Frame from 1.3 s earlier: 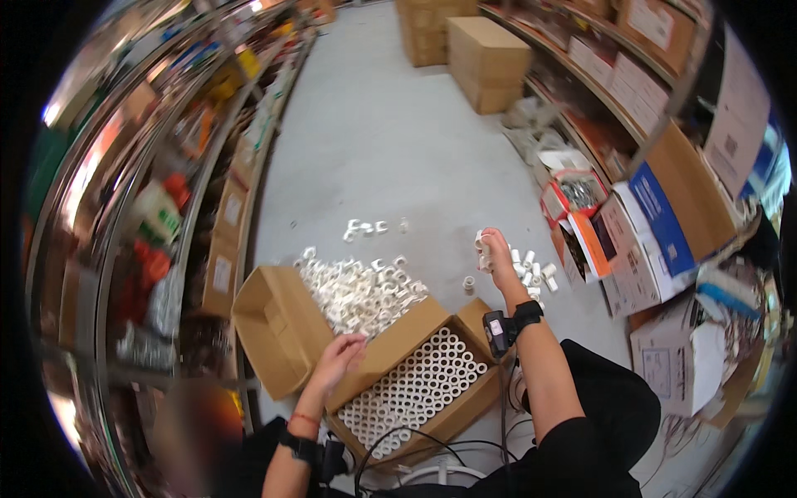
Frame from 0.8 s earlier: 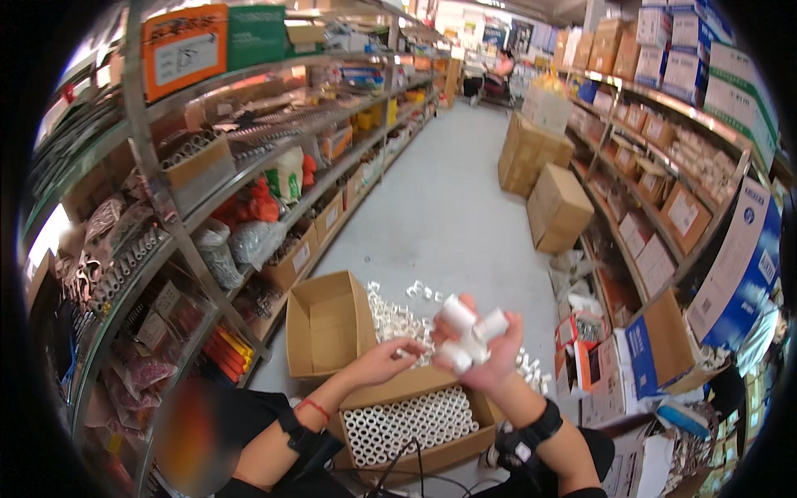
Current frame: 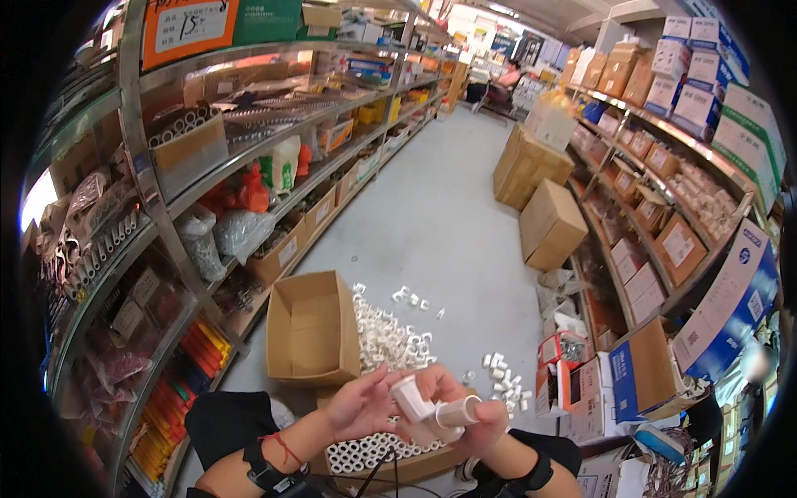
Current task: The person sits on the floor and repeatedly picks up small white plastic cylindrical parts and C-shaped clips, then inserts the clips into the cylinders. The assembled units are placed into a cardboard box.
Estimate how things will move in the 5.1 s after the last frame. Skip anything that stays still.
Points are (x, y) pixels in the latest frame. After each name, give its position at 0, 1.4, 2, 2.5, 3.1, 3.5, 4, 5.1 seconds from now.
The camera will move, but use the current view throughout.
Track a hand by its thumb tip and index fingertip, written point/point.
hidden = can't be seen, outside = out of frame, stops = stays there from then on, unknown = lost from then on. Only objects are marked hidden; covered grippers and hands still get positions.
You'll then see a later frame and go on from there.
handful of white plastic cylinders: (433, 411) (399, 412) (397, 405) (394, 407) (389, 409) (388, 410) (386, 410) (379, 406)
white plastic cylinder: hidden (431, 379) (431, 388) (428, 387) (424, 387) (422, 388) (420, 388) (412, 389)
left hand: (388, 364)/(429, 378) (405, 375)/(426, 384) (415, 384)/(426, 394) (412, 384)/(423, 392) (408, 383)/(420, 393) (406, 383)/(418, 394) (404, 382)/(415, 393) (397, 378)/(406, 389)
right hand: (476, 411)/(422, 392) (436, 393)/(430, 360) (445, 395)/(437, 366) (442, 395)/(449, 334) (440, 392)/(439, 356) (439, 394)/(439, 361) (435, 397)/(431, 371) (427, 394)/(425, 377)

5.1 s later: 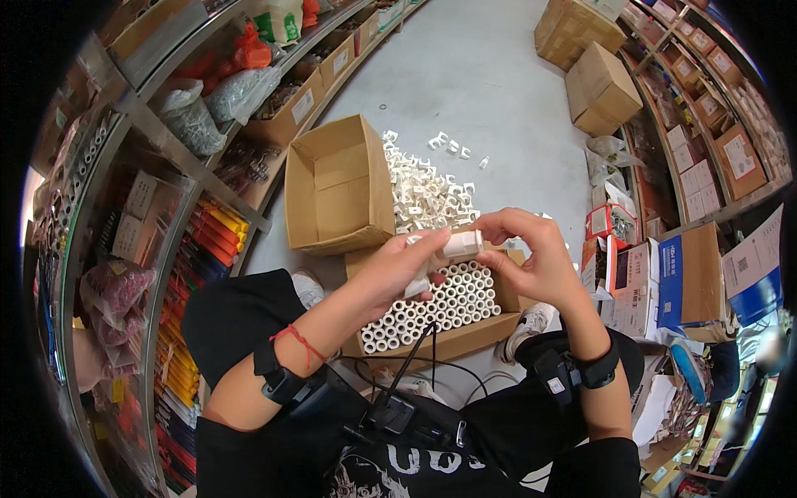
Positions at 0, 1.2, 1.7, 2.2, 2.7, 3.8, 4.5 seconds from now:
handful of white plastic cylinders: (420, 270) (376, 263) (383, 263) (389, 263) (391, 245) (377, 289) (376, 290)
white plastic cylinder: (463, 245) (424, 334) (420, 334) hidden hidden hidden hidden
white plastic cylinder: hidden hidden hidden hidden (410, 243) (415, 323) (411, 325)
left hand: (444, 229)/(454, 247) (384, 214)/(404, 226) (392, 215)/(411, 229) (403, 225)/(417, 240) (400, 211)/(417, 226) (399, 262)/(395, 278) (397, 264)/(393, 280)
right hand: (483, 254)/(482, 229) (427, 339)/(423, 329) (422, 338)/(419, 331) (416, 298)/(415, 287) (419, 248)/(419, 242) (416, 326)/(413, 317) (413, 331)/(407, 321)

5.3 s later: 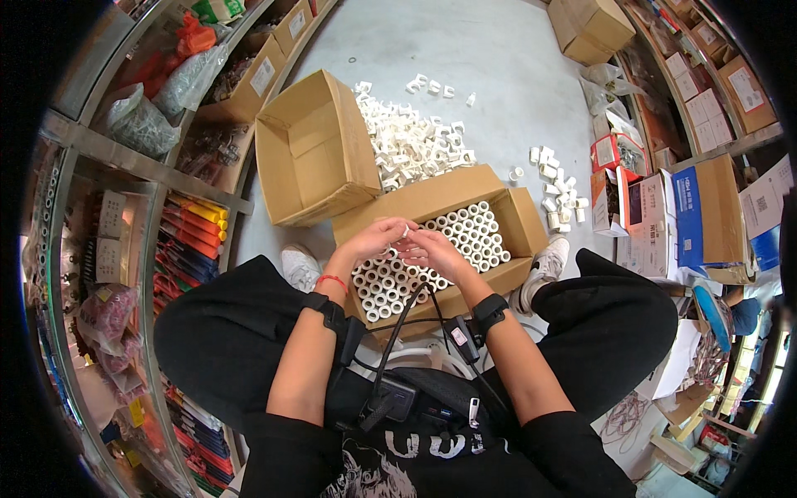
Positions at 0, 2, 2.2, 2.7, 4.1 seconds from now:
left hand: (406, 222)/(416, 231) (374, 215)/(377, 227) (374, 215)/(377, 228) (377, 217)/(379, 228) (376, 215)/(383, 225)
right hand: (410, 233)/(403, 243) (420, 272)/(423, 265) (421, 273)/(423, 266) (418, 273)/(421, 266) (418, 265)/(417, 259)

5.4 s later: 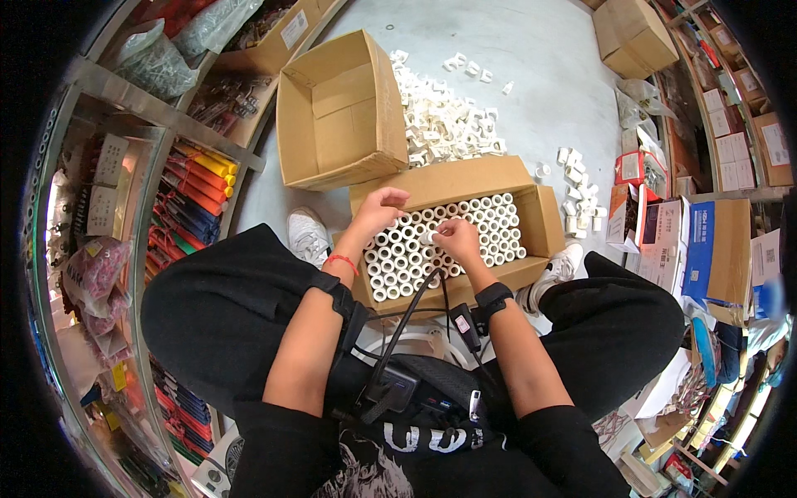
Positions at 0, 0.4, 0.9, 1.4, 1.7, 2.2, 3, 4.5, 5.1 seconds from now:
left hand: (398, 214)/(406, 197) (400, 211)/(403, 198) (400, 210)/(403, 199) (401, 210)/(404, 199) (401, 209)/(403, 200) (395, 195)/(398, 197) stops
right hand: (434, 235)/(439, 231) (428, 239)/(434, 235) (429, 238)/(432, 235) (430, 243)/(431, 237) (432, 243)/(432, 240) (473, 204)/(475, 214) (570, 213)/(582, 199) (553, 206)/(564, 190) (549, 206)/(559, 201)

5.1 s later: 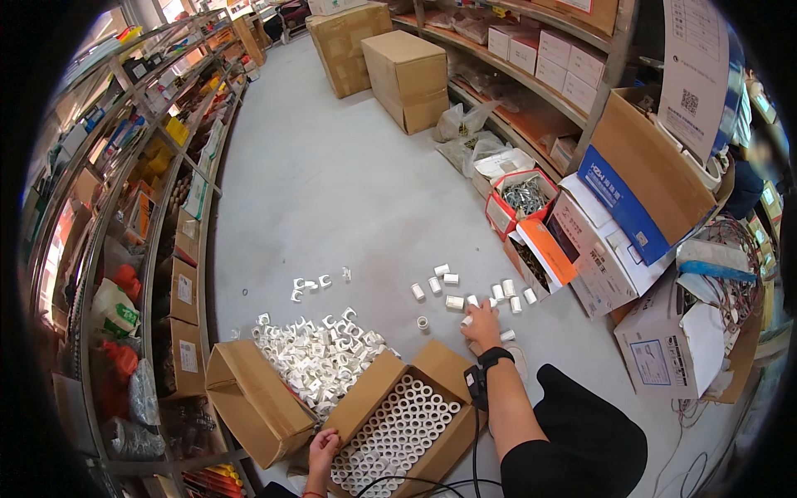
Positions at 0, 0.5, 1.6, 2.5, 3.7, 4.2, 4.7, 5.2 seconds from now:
handful of white plastic cylinders: (477, 310) (474, 316) outside outside outside outside outside outside
left hand: (335, 436)/(333, 431) (333, 440)/(332, 434) outside/(272, 482) (271, 483)/(302, 478) (285, 475)/(315, 478) (284, 479)/(309, 476) (285, 487)/(310, 485) (271, 497)/(308, 486)
right hand: (463, 328)/(468, 315) (463, 334)/(464, 326) outside outside/(260, 493) outside outside outside outside/(261, 496)

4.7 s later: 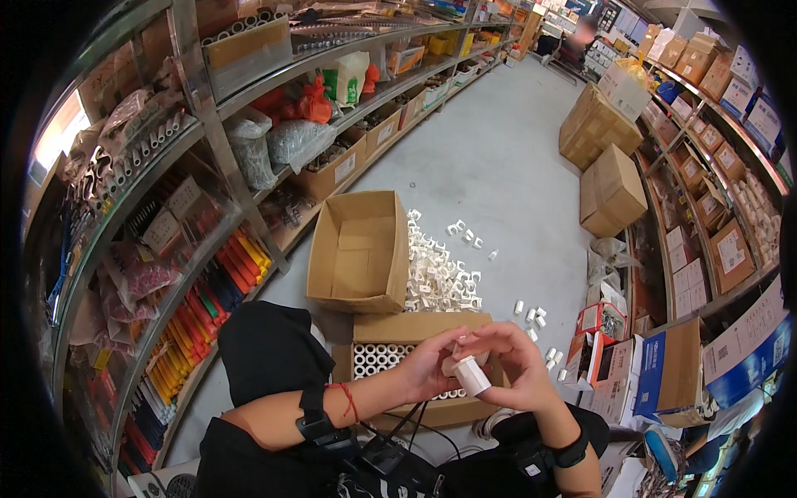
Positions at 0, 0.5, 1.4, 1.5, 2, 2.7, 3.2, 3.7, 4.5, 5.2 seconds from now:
handful of white plastic cylinders: (456, 362) (464, 360) (461, 359) (461, 359) (454, 351) (438, 347) (443, 350) (439, 346) (402, 313) (396, 309)
white plastic cylinder: (471, 376) (492, 342) (499, 347) (497, 350) (492, 339) (476, 343) (471, 334) (465, 326) hidden hidden
left hand: (461, 325)/(482, 338) (461, 322)/(488, 337) (473, 332)/(487, 343) (475, 335)/(487, 343) (474, 335)/(478, 339) (465, 337)/(458, 341) (451, 330)/(456, 337) (460, 339)/(452, 341) (415, 297)/(412, 300) (408, 292)/(407, 293)
right hand: (478, 391)/(476, 332) (491, 352)/(496, 314) (501, 367)/(496, 339) (499, 365)/(496, 338) (489, 356)/(504, 341) (471, 355)/(478, 342) (475, 343)/(478, 335) (467, 344)/(476, 334) (424, 358)/(425, 352) (409, 354)/(412, 351)

